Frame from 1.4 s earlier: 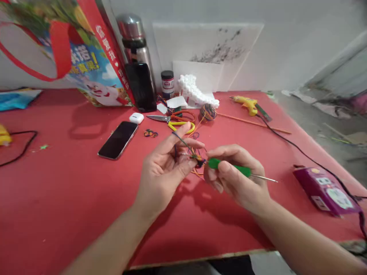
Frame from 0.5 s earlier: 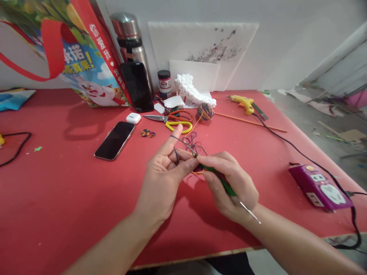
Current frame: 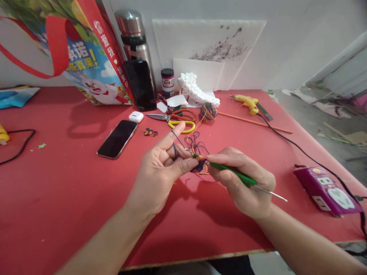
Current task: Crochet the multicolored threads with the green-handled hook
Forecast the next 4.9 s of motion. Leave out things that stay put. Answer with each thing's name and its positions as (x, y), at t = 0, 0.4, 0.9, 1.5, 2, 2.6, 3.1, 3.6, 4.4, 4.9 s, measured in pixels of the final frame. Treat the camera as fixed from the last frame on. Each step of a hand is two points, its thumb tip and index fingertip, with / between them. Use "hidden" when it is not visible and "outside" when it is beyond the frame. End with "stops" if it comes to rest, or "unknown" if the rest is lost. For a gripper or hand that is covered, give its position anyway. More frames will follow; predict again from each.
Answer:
green-handled crochet hook: (236, 175) (241, 175) (241, 174) (243, 185) (231, 193) (232, 175) (229, 186) (239, 175) (249, 180) (251, 178)
left hand: (202, 156)/(182, 121) (202, 155)/(180, 117) (202, 157)/(183, 117) (215, 162)/(190, 117) (209, 161)/(182, 117) (206, 163)/(184, 119) (207, 159)/(178, 115) (203, 158)/(178, 115) (202, 156)/(177, 115) (200, 155)/(177, 115)
right hand: (216, 173)/(207, 159) (221, 171)/(208, 159) (222, 170)/(210, 159) (214, 174)/(204, 167) (209, 176)/(197, 166) (213, 179)/(205, 162) (210, 175)/(201, 162) (219, 172)/(207, 166) (219, 172)/(208, 168) (222, 170)/(209, 168)

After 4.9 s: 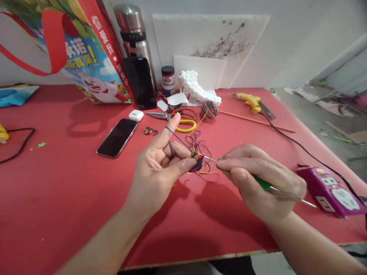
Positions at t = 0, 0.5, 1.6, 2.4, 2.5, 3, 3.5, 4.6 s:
green-handled crochet hook: (255, 178) (263, 172) (230, 160) (238, 169) (241, 175) (238, 169) (235, 176) (234, 177)
multicolored thread crochet piece: (197, 160) (196, 161) (204, 163) (202, 168) (207, 176) (203, 165) stops
left hand: (202, 154)/(177, 113) (204, 156)/(186, 114) (207, 156)/(192, 121) (212, 161)/(196, 124) (215, 164)/(199, 123) (212, 161)/(192, 122) (209, 164)/(189, 126) (208, 161)/(189, 127)
right hand: (224, 169)/(211, 168) (233, 163)/(224, 171) (237, 148)/(220, 155) (227, 170)/(213, 163) (230, 176)/(213, 168) (222, 170)/(206, 157) (211, 172)/(204, 163) (211, 169)/(204, 164)

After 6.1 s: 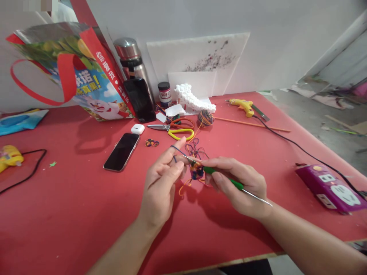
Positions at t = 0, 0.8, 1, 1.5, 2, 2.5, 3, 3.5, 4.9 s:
green-handled crochet hook: (228, 180) (221, 184) (221, 187) (224, 182) (230, 182) (232, 183) (233, 184) stops
multicolored thread crochet piece: (197, 170) (196, 169) (197, 173) (193, 171) (189, 168) (186, 167) (183, 167) (182, 167) (175, 169)
left hand: (188, 157)/(187, 141) (199, 162)/(179, 135) (207, 167)/(188, 137) (198, 162)/(182, 133) (196, 162)/(180, 133) (195, 163)/(182, 135) (189, 161)/(181, 135) (188, 161)/(180, 137) (182, 163)/(185, 142)
right hand: (211, 173)/(201, 167) (207, 174)/(195, 167) (207, 182)/(195, 168) (209, 182)/(195, 167) (211, 177)/(196, 168) (213, 176)/(197, 168) (212, 176)/(195, 170) (213, 176)/(195, 172) (214, 181)/(201, 177)

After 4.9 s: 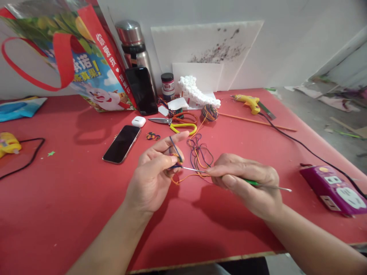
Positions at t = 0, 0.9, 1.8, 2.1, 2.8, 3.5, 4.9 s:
green-handled crochet hook: (242, 180) (223, 153) (225, 148) (219, 148) (220, 159) (213, 171) (230, 161)
multicolored thread crochet piece: (177, 163) (191, 154) (191, 154) (187, 155) (184, 153) (188, 158) (182, 162)
left hand: (185, 156)/(189, 135) (193, 151)/(189, 133) (203, 150)/(187, 121) (193, 148)/(184, 126) (189, 145)/(165, 119) (198, 153)/(174, 120) (193, 163)/(185, 125)
right hand: (219, 177)/(206, 173) (222, 146)/(210, 148) (210, 145)/(205, 146) (207, 146)/(201, 145) (200, 154)/(195, 153) (195, 164)/(190, 157) (209, 162)/(197, 158)

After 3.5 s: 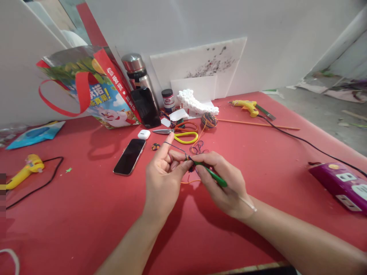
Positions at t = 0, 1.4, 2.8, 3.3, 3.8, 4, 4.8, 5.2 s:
green-handled crochet hook: (213, 175) (226, 165) (219, 154) (212, 156) (223, 165) (228, 165) (230, 165) (231, 168)
multicolored thread crochet piece: (190, 164) (184, 169) (191, 164) (190, 165) (195, 171) (198, 172) (200, 169) (198, 164)
left hand: (198, 159)/(175, 131) (194, 168)/(185, 134) (196, 157)/(191, 138) (197, 155)/(184, 133) (208, 162)/(198, 141) (206, 160)/(204, 147) (210, 174)/(204, 145) (206, 169)/(201, 143)
right hand: (197, 169)/(191, 163) (208, 167)/(197, 164) (211, 151)/(204, 152) (208, 151)/(199, 152) (199, 164)/(201, 166) (201, 161)/(195, 162) (203, 164)/(198, 164) (202, 166)/(201, 164)

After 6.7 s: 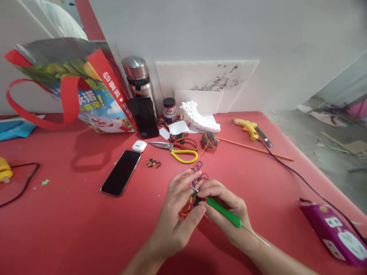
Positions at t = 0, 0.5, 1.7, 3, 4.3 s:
green-handled crochet hook: (224, 212) (226, 212) (231, 217) (226, 211) (225, 216)
left hand: (203, 207)/(208, 186) (200, 203)/(204, 193) (205, 192)/(198, 180) (204, 197)/(197, 178) (205, 202)/(200, 179)
right hand: (199, 202)/(199, 200) (204, 200)/(200, 197) (208, 198)/(196, 194) (206, 202)/(203, 197) (208, 207)/(204, 199)

